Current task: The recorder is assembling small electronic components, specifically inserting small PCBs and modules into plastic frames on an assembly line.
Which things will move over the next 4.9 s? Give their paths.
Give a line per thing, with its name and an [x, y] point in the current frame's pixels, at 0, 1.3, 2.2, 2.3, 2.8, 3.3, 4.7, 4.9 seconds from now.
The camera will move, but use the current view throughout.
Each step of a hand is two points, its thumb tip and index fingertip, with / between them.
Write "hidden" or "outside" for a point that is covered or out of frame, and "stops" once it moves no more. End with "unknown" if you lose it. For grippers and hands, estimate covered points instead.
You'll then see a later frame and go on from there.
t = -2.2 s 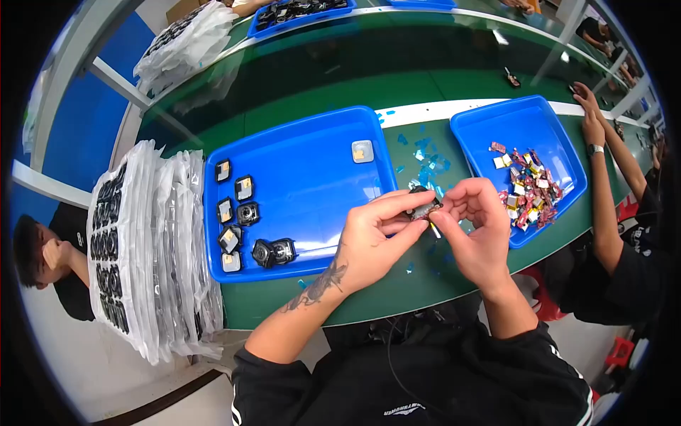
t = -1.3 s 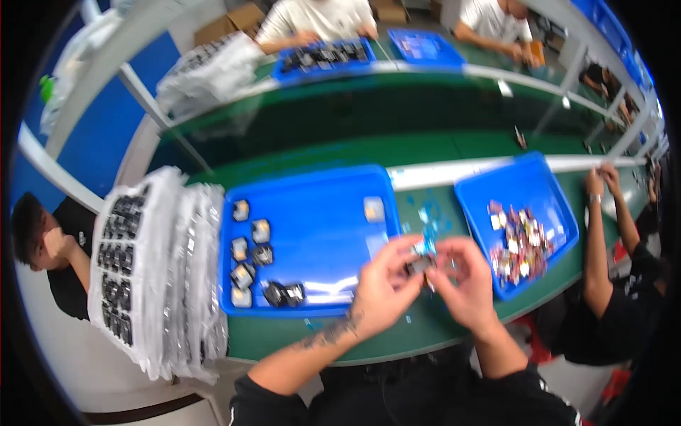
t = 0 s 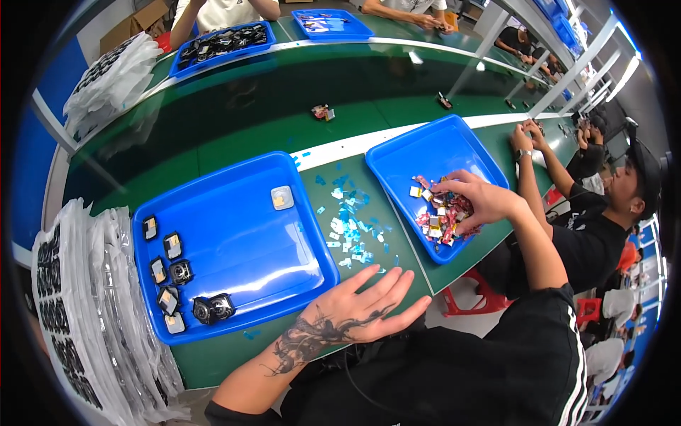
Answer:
black watch case: [181, 272] [181, 272] [193, 273] [194, 273] [201, 274] [223, 269] stops
black watch case: [168, 299] [168, 299] [168, 299] [168, 299] [205, 310] [212, 307] stops
black watch case: hidden hidden hidden hidden [220, 300] [234, 297] stops
left hand: [387, 303]/[427, 298] [422, 258]/[419, 255] [371, 330]/[368, 329] [315, 305]/[311, 304] [367, 315]/[395, 302] [171, 264]/[154, 250] [343, 246]/[344, 242] [351, 251]/[351, 246]

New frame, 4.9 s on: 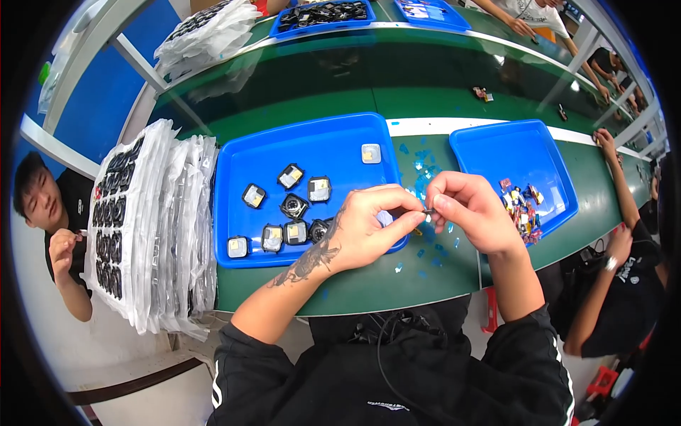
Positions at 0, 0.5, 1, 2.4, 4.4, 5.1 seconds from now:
black watch case: [253, 196] [253, 196] [259, 194] [412, 189] [396, 197] [407, 189]
red circuit board with battery: [426, 215] [397, 196] [438, 207] [417, 212] [406, 209] [412, 205]
left hand: [417, 217]/[419, 213] [396, 187]/[396, 183] [268, 190]/[251, 172] [402, 209]/[407, 180] [396, 218]/[397, 210] [402, 216]/[411, 191]
right hand: [434, 198]/[431, 207] [425, 186]/[420, 177] [451, 177]/[443, 175] [414, 203]/[416, 196] [419, 211]/[418, 208] [410, 207]/[426, 187]

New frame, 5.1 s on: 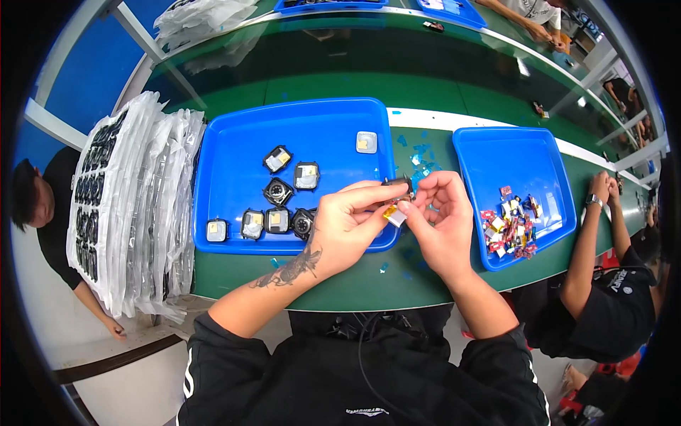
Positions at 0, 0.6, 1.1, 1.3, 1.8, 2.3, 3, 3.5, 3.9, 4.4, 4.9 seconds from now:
black watch case: [398, 189] [416, 75] [452, 89] stops
black watch case: [278, 160] [276, 159] [308, 154] [349, 183] [361, 183] [374, 224] [372, 221] [374, 229] [378, 219] [373, 221] [396, 195]
red circuit board with battery: [402, 208] [412, 70] [449, 84] stops
red circuit board with battery: hidden hidden hidden [504, 203] [506, 190] [493, 206] [414, 223] [414, 233] [411, 226] [412, 212] [403, 219]
left hand: [390, 213]/[403, 186] [279, 164]/[263, 150] [317, 152]/[318, 146] [352, 174]/[353, 169] [366, 185]/[369, 156] [378, 210]/[402, 197] [407, 227]/[406, 220] [405, 248]/[406, 235] [389, 235]/[398, 223] [398, 221]/[401, 198] [394, 216]/[400, 177]
right hand: [400, 204]/[419, 184] [417, 86]/[427, 76] [488, 136]/[488, 135] [498, 200]/[500, 190] [512, 187]/[515, 189] [508, 191]/[503, 194] [414, 227]/[417, 208] [418, 226]/[418, 227] [407, 204]/[408, 214] [412, 217]/[411, 207] [410, 210]/[408, 195]

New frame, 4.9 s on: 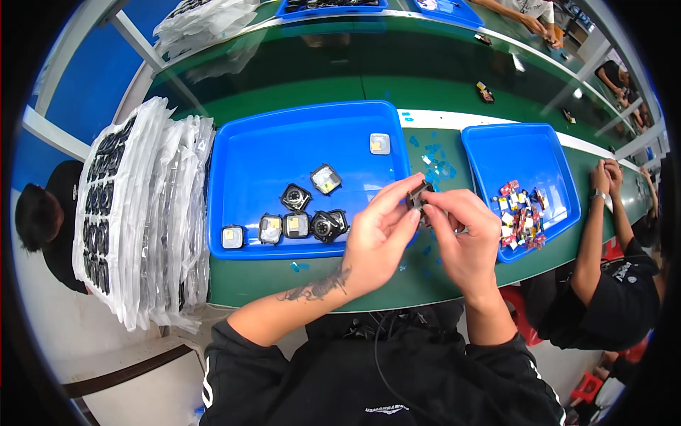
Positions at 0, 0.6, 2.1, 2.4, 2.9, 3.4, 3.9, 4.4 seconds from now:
black watch case: [418, 195] [432, 204] [435, 215] [429, 211] [427, 210] [428, 207] [420, 214] [431, 96]
red circuit board with battery: [425, 218] [430, 233] [449, 236] [446, 231] [434, 230] [432, 225] [435, 215] [432, 100]
left hand: [416, 215]/[419, 178] [418, 225]/[425, 189] [414, 233]/[426, 219] [413, 232]/[424, 221] [421, 235]/[428, 216] [421, 240]/[430, 212] [419, 231]/[413, 188] [329, 181]/[324, 146]
right hand: [430, 209]/[428, 195] [431, 222]/[434, 213] [444, 236]/[440, 225] [440, 226]/[441, 225] [434, 232]/[441, 217] [435, 233]/[461, 187] [428, 228]/[446, 185] [436, 107]/[445, 84]

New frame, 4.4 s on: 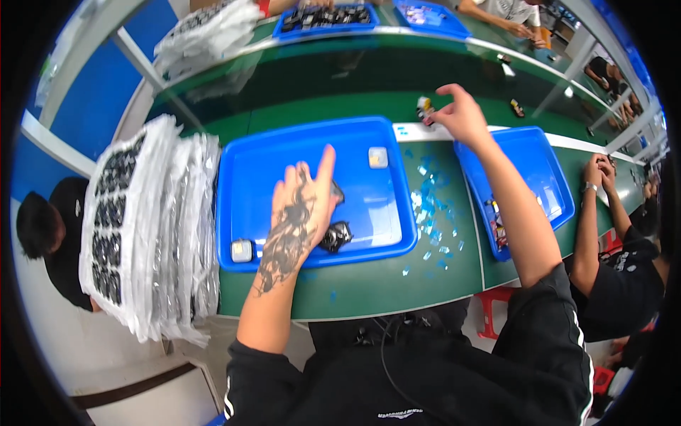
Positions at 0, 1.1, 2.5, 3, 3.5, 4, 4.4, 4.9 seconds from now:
black watch case: [426, 112] [452, 117] stops
black watch case: [335, 193] [391, 198] [409, 217] [407, 215] [407, 211] [407, 190] [411, 193] [411, 193]
red circuit board with battery: [427, 115] [451, 114] stops
red circuit board with battery: hidden [462, 213] [432, 232] [430, 239] [437, 222] [413, 217] stops
left hand: [334, 195]/[329, 162] [408, 216]/[416, 191] [423, 239]/[426, 228] [423, 236]/[422, 225] [415, 215]/[421, 197] [405, 208]/[405, 174] [409, 213]/[409, 176] [410, 213]/[411, 177]
right hand: [430, 121]/[439, 99] [478, 204]/[483, 193] [434, 221]/[432, 228] [443, 198]/[442, 186] [436, 215]/[434, 205] [418, 200]/[412, 191] [420, 204]/[420, 194] [416, 204]/[429, 192]

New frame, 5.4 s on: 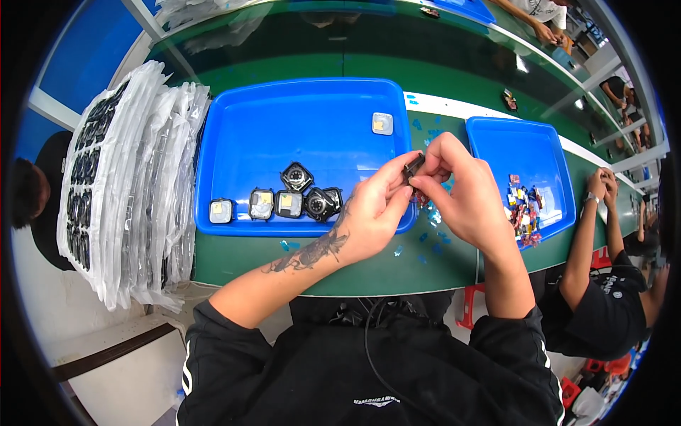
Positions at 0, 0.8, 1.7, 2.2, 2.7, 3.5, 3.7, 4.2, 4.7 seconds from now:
black watch case: [414, 167] [418, 170] [431, 187] [413, 161] [412, 185] [419, 190] [416, 187] [418, 191] [430, 187]
left hand: [409, 189]/[416, 153] [412, 194]/[418, 159] [410, 205]/[426, 170] [404, 185]/[423, 162] [415, 207]/[424, 200] [413, 212]/[428, 168] [414, 207]/[417, 161] [416, 205]/[415, 182] [420, 204]/[427, 175]
right hand: [421, 179]/[436, 167] [422, 182]/[440, 171] [426, 193]/[431, 164] [437, 198]/[440, 183] [435, 204]/[438, 195] [428, 201]/[449, 184] [423, 203]/[446, 181] [422, 206]/[436, 172] [429, 202]/[437, 176]

